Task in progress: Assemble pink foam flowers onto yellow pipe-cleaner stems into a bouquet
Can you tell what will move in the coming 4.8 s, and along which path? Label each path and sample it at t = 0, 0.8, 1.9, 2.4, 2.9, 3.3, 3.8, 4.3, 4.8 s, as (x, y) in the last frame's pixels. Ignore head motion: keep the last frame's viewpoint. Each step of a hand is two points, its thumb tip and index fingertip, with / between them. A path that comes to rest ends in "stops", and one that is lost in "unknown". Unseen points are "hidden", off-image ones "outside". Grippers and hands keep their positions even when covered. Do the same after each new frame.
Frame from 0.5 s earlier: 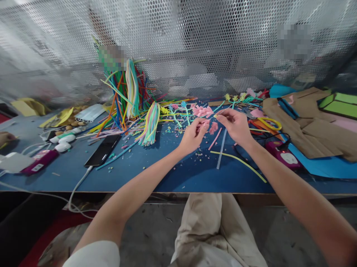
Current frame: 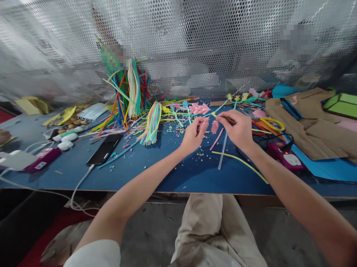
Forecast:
pink flower sprig with yellow pipe-cleaner stem: (204, 113) (208, 117) (210, 116) (211, 114) (212, 116) (211, 117) (194, 110) (202, 131) (202, 131)
left hand: (208, 124)/(208, 122) (206, 125)/(206, 124) (210, 126)/(211, 125) (212, 125)/(213, 120) (212, 125)/(209, 124) (213, 125)/(209, 125) (195, 114)/(193, 121) (197, 124)/(188, 123) (201, 122)/(203, 118)
right hand: (220, 118)/(218, 121) (220, 117)/(219, 119) (217, 117)/(215, 117) (216, 118)/(214, 119) (218, 117)/(216, 120) (219, 116)/(218, 118) (234, 107)/(232, 110) (245, 104)/(220, 110) (239, 107)/(205, 120)

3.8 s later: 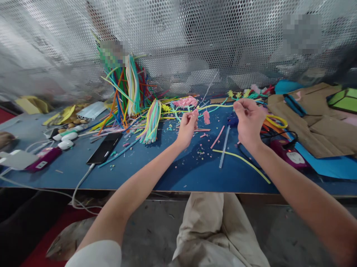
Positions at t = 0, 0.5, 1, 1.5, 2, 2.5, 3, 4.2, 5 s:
pink flower sprig with yellow pipe-cleaner stem: (194, 107) (202, 129) stops
left hand: (195, 111)/(193, 118) (197, 122)/(188, 121) (201, 120)/(203, 115) (197, 117)/(198, 118) (199, 118)/(199, 117) stops
right hand: (236, 104)/(234, 107) (248, 100)/(221, 107) (241, 103)/(205, 118) (237, 108)/(201, 117) (242, 106)/(207, 115) (241, 109)/(203, 117) (243, 110)/(202, 117) (246, 107)/(203, 117) (243, 109)/(203, 118)

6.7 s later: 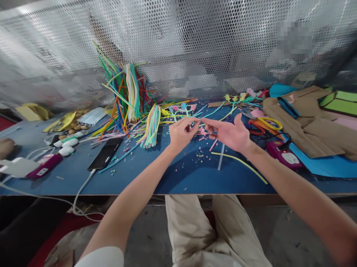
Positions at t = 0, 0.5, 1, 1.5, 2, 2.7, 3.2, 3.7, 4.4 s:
pink flower sprig with yellow pipe-cleaner stem: (202, 132) (202, 132) (199, 131) (197, 124) (193, 112) (208, 124) (213, 133) (209, 128) (205, 124)
left hand: (197, 124)/(198, 123) (195, 122)/(196, 123) (196, 131)/(193, 131) (191, 125)/(188, 127) (196, 120)/(195, 115) (212, 132)/(210, 126) (211, 132)/(210, 133) (203, 123)/(202, 127) (199, 119)/(199, 124)
right hand: (239, 111)/(202, 123) (218, 121)/(207, 120) (219, 116)/(219, 120) (216, 120)/(217, 125) (218, 119)/(218, 113) (218, 118)/(217, 121) (211, 128)/(210, 127) (210, 128)/(213, 122) (217, 118)/(218, 122)

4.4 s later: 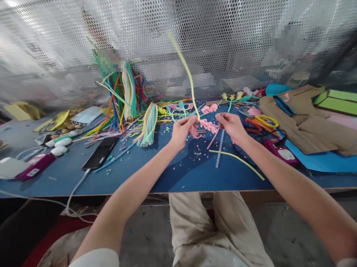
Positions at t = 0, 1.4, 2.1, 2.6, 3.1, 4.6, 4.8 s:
left hand: (197, 116)/(197, 122) (195, 116)/(196, 121) (196, 117)/(196, 122) (193, 115)/(194, 121) (197, 118)/(197, 120) (205, 121)/(201, 123) (205, 121)/(200, 124)
right hand: (215, 115)/(216, 120) (222, 112)/(226, 112) (223, 111)/(227, 111) (220, 113)/(221, 111) (214, 118)/(212, 109) (212, 124)/(212, 124) (216, 121)/(215, 125)

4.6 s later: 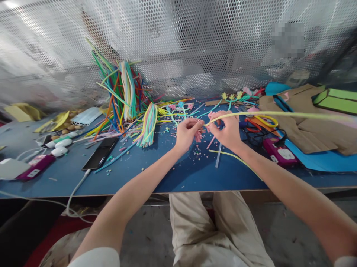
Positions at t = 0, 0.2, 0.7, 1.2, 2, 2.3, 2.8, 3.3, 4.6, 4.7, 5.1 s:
left hand: (205, 121)/(200, 124) (204, 121)/(199, 124) (198, 118)/(195, 120) (200, 120)/(197, 121) (196, 123)/(201, 124) (200, 127)/(207, 121) (199, 128)/(203, 128) (203, 129)/(203, 126) (204, 124)/(203, 127) (204, 124)/(203, 128) (197, 118)/(196, 121)
right hand: (211, 124)/(212, 124) (215, 121)/(214, 125) (223, 113)/(221, 117) (212, 118)/(211, 122) (207, 126)/(212, 130) (205, 132)/(212, 135) (207, 132)/(208, 134) (209, 128)/(213, 131) (209, 121)/(212, 128) (215, 114)/(214, 123) (215, 116)/(215, 118)

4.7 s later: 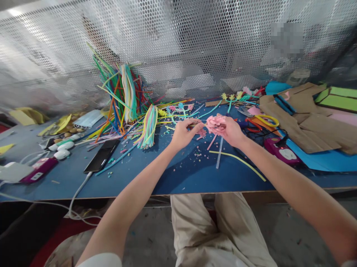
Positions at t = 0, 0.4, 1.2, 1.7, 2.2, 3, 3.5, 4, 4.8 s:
pink flower sprig with yellow pipe-cleaner stem: (212, 125) (206, 120) (191, 109) (187, 106) (214, 125) (213, 133) (213, 133) (212, 131) (216, 119)
left hand: (204, 125)/(203, 129) (196, 120)/(196, 123) (182, 112)/(182, 112) (180, 110)/(180, 112) (200, 126)/(200, 126) (198, 123)/(197, 122) (197, 123)/(196, 124) (195, 123)/(194, 124) (189, 116)/(187, 119)
right hand: (215, 115)/(214, 124) (215, 117)/(215, 118) (215, 117)/(216, 118) (223, 107)/(219, 120) (207, 133)/(204, 119) (207, 142)/(199, 120) (208, 142)/(198, 127) (208, 141)/(206, 140) (212, 125)/(212, 125)

